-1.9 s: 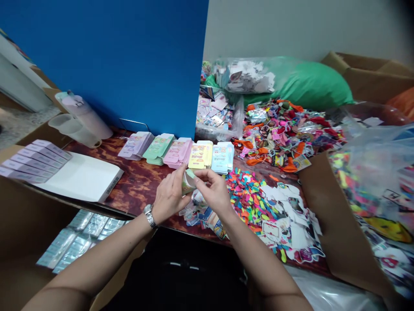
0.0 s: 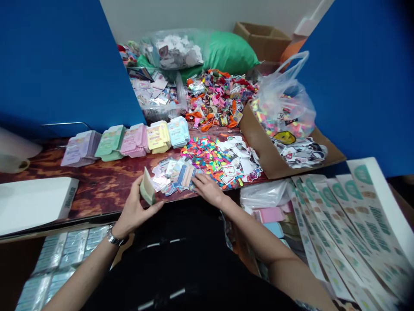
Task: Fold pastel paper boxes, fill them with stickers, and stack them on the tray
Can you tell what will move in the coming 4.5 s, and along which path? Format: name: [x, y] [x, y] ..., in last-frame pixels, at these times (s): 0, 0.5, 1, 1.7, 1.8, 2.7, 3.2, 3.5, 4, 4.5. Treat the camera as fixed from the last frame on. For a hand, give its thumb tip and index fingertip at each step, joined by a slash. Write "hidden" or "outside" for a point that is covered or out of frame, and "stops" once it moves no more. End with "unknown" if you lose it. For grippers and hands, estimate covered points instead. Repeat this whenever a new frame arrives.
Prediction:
green paper box: [148, 187] [190, 190] [194, 189] [180, 185] [178, 183] [163, 169] [170, 164] [172, 162] [178, 161] [180, 164]
dark picture card: hidden hidden hidden hidden hidden [186, 163] [180, 153] [184, 155] hidden hidden
left hand: [162, 199]/[147, 175] [187, 201]/[190, 176] [190, 201]/[195, 176] [178, 196]/[182, 174] [177, 193]/[180, 170] [171, 177]/[158, 164] [173, 172]/[164, 155] [173, 171]/[168, 154] [181, 171]/[174, 151] [182, 172]/[177, 153]
right hand: [193, 187]/[190, 178] [193, 169]/[186, 163] [200, 160]/[197, 154] [188, 174]/[184, 166] [197, 172]/[193, 165] [194, 158]/[189, 155] [189, 150]/[181, 150] [192, 153]/[185, 152] [202, 150]/[196, 146] [227, 147]/[231, 140]

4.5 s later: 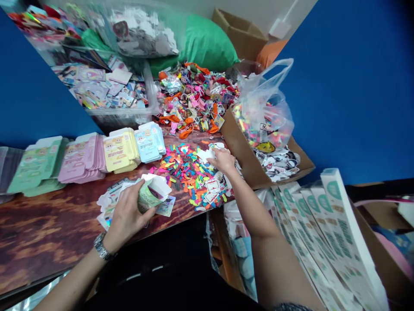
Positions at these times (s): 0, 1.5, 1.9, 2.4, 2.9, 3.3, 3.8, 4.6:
green paper box: [151, 194] [156, 193] [165, 189] [167, 184] [164, 184] [160, 180] [161, 183] [158, 180]
white sticker: [208, 155] [192, 167] [172, 184] [173, 178] hidden hidden hidden hidden
left hand: [155, 203]/[146, 180] [159, 203]/[149, 180] [165, 198]/[159, 177] [166, 195]/[159, 171] [164, 194]/[159, 170] [162, 190]/[153, 168] [161, 193]/[153, 170] [163, 188]/[150, 169]
right hand: [208, 159]/[212, 150] [192, 166]/[194, 168] [174, 185]/[179, 188] [174, 179]/[177, 184] [171, 180]/[165, 181] [183, 139]/[179, 135] [189, 126]/[189, 119] [189, 115]/[191, 114]

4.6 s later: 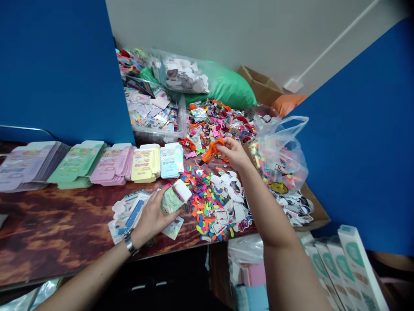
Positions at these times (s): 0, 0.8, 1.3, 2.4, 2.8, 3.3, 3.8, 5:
green paper box: [175, 198] [167, 198] [164, 199] [161, 208] [162, 208] [161, 208] [158, 210] outside
orange strap keychain: [213, 150] [172, 195] [168, 199] [162, 203] [160, 204] hidden hidden hidden
left hand: [178, 207]/[169, 185] [169, 209]/[161, 186] [167, 211]/[157, 186] [165, 219]/[156, 190] [167, 219]/[150, 188] [166, 219]/[149, 192] [160, 222]/[151, 194] [80, 173]/[40, 155]
right hand: [217, 146]/[218, 145] [169, 210]/[168, 197] [175, 212]/[172, 194] [166, 213]/[161, 210] [165, 208]/[160, 204] [167, 210]/[157, 202] [164, 218]/[160, 199] [138, 231]/[133, 209]

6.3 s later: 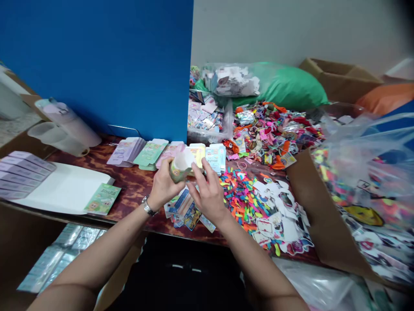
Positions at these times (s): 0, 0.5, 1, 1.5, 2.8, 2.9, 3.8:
green paper box: [180, 167] [194, 185] [195, 187] [192, 193] [194, 195] [197, 196] [201, 195]
left hand: [186, 179]/[176, 159] [196, 195]/[196, 171] [199, 196]/[191, 168] [201, 202]/[190, 167] [192, 201]/[192, 187] [196, 203]/[196, 187] [200, 206]/[197, 185]
right hand: [190, 184]/[192, 165] [203, 181]/[197, 175] [201, 194]/[196, 178] [205, 186]/[201, 180] [217, 194]/[209, 189] [211, 197]/[204, 191] [259, 184]/[258, 179]

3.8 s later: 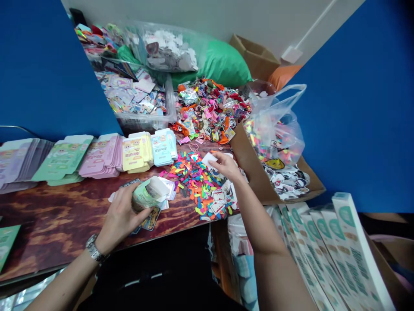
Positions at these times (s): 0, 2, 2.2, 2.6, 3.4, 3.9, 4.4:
green paper box: [149, 194] [162, 192] [161, 192] [163, 184] [150, 189] [147, 190] [140, 190]
pink keychain: hidden [183, 141] [181, 142] [173, 145] [148, 183] hidden hidden
left hand: [152, 205]/[142, 183] [159, 203]/[152, 179] [159, 203]/[151, 179] [167, 197]/[156, 177] [157, 200]/[140, 178] [153, 201]/[135, 180] [152, 199]/[133, 179]
right hand: [208, 162]/[207, 158] [183, 144]/[184, 137] unknown

